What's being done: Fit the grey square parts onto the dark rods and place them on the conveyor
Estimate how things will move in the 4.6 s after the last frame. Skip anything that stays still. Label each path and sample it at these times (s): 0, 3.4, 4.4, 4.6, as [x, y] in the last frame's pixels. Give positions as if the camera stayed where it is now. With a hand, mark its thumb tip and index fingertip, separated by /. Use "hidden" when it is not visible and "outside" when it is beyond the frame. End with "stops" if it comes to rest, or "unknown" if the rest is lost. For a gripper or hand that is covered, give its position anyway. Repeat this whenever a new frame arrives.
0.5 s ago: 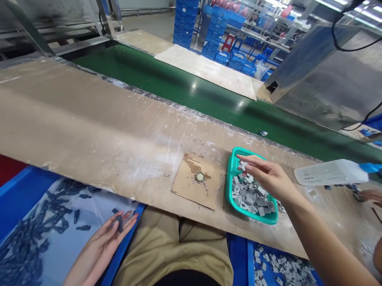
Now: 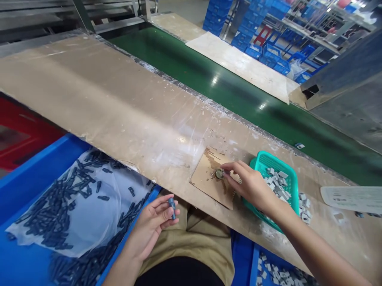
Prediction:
grey square part: [220, 173] [309, 145] stops
dark rod: [173, 208] [305, 146] stops
grey square part: hidden [283, 173] [220, 175] [227, 179]
dark rod: hidden [131, 193] [191, 198] [199, 195]
left hand: [176, 208]/[172, 196] [132, 200]/[128, 194] [191, 198]/[191, 196] [198, 195]/[200, 195]
right hand: [227, 174]/[221, 170] [278, 179]/[271, 167] [227, 178]/[221, 174] [232, 186]/[227, 177]

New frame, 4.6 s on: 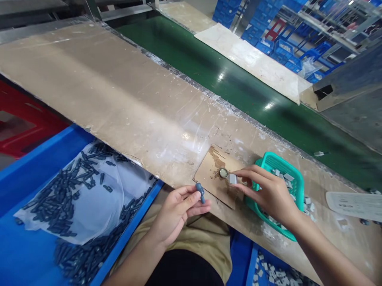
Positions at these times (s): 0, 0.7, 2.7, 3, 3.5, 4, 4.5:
grey square part: [233, 179] [254, 218] [347, 152] stops
dark rod: [201, 192] [228, 207] [344, 151] stops
grey square part: hidden hidden [295, 183] [310, 183] [241, 173] [239, 174] [262, 202]
dark rod: hidden hidden hidden hidden [115, 220] [114, 207] [208, 201]
left hand: [202, 193]/[203, 193] [230, 206]/[232, 208] [130, 203]/[133, 195] [127, 215]/[129, 212] [117, 220]/[115, 219] [112, 204]/[113, 197] [213, 210]/[217, 204]
right hand: [237, 186]/[232, 176] [241, 216]/[239, 205] [276, 180]/[267, 176] [283, 180]/[270, 167] [236, 174]/[229, 169] [234, 176]/[232, 167] [246, 193]/[241, 180]

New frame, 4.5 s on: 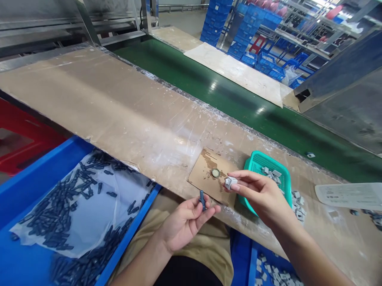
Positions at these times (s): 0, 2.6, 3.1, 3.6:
grey square part: [230, 183] [294, 136] stops
dark rod: [202, 199] [292, 134] stops
grey square part: hidden [267, 165] [222, 170] [226, 178]
dark rod: hidden hidden [137, 205] [195, 191]
right hand: [231, 186]/[228, 176] [264, 167]/[261, 163] [220, 173]/[216, 170] [227, 182]/[226, 176]

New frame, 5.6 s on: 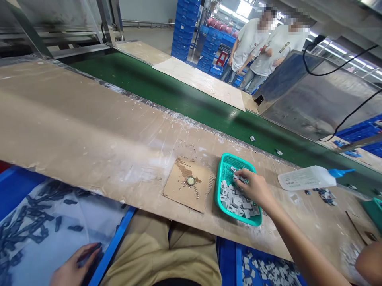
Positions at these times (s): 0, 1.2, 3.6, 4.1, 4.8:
grey square part: [235, 174] [179, 184] [248, 145] stops
dark rod: [95, 249] [152, 228] [246, 145] stops
grey square part: hidden hidden [231, 167] [191, 176] [192, 182]
dark rod: hidden hidden hidden [73, 247] [140, 229]
left hand: [97, 249]/[98, 248] [151, 226]/[156, 220] unknown
right hand: [236, 179]/[233, 176] [194, 182]/[187, 178] [229, 168]/[225, 161] [196, 178]/[189, 179] [191, 183]/[193, 173]

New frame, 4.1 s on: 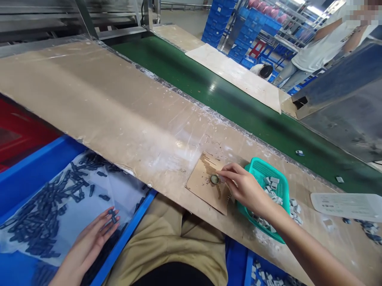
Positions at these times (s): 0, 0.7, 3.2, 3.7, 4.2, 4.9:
grey square part: [218, 174] [212, 181] [297, 138] stops
dark rod: [112, 215] [173, 214] [295, 137] stops
grey square part: hidden hidden hidden [272, 181] [266, 172] [216, 178]
left hand: [114, 217]/[114, 210] [174, 213]/[176, 207] unknown
right hand: [225, 177]/[216, 176] [222, 182]/[224, 171] [281, 167]/[278, 166] [271, 181]/[268, 179] [265, 173]/[258, 166] [215, 180]/[215, 179]

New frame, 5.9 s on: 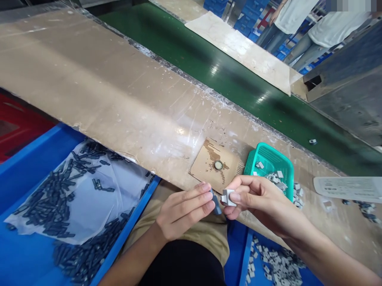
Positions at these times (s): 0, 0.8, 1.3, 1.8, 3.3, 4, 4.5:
grey square part: hidden [223, 182] [289, 106] [302, 116] stops
dark rod: [215, 203] [217, 185] [285, 106] [299, 115] stops
grey square part: hidden hidden hidden [263, 161] [230, 169] [227, 190] [273, 112]
dark rod: hidden hidden hidden hidden [194, 190] [220, 189] [271, 111]
left hand: [204, 206]/[217, 204] [223, 196]/[219, 195] unknown
right hand: [229, 195]/[227, 197] [223, 197]/[220, 188] [274, 111]/[276, 112] [262, 163]/[257, 159] [230, 172]/[229, 167] [227, 197]/[226, 187] [269, 114]/[272, 114]

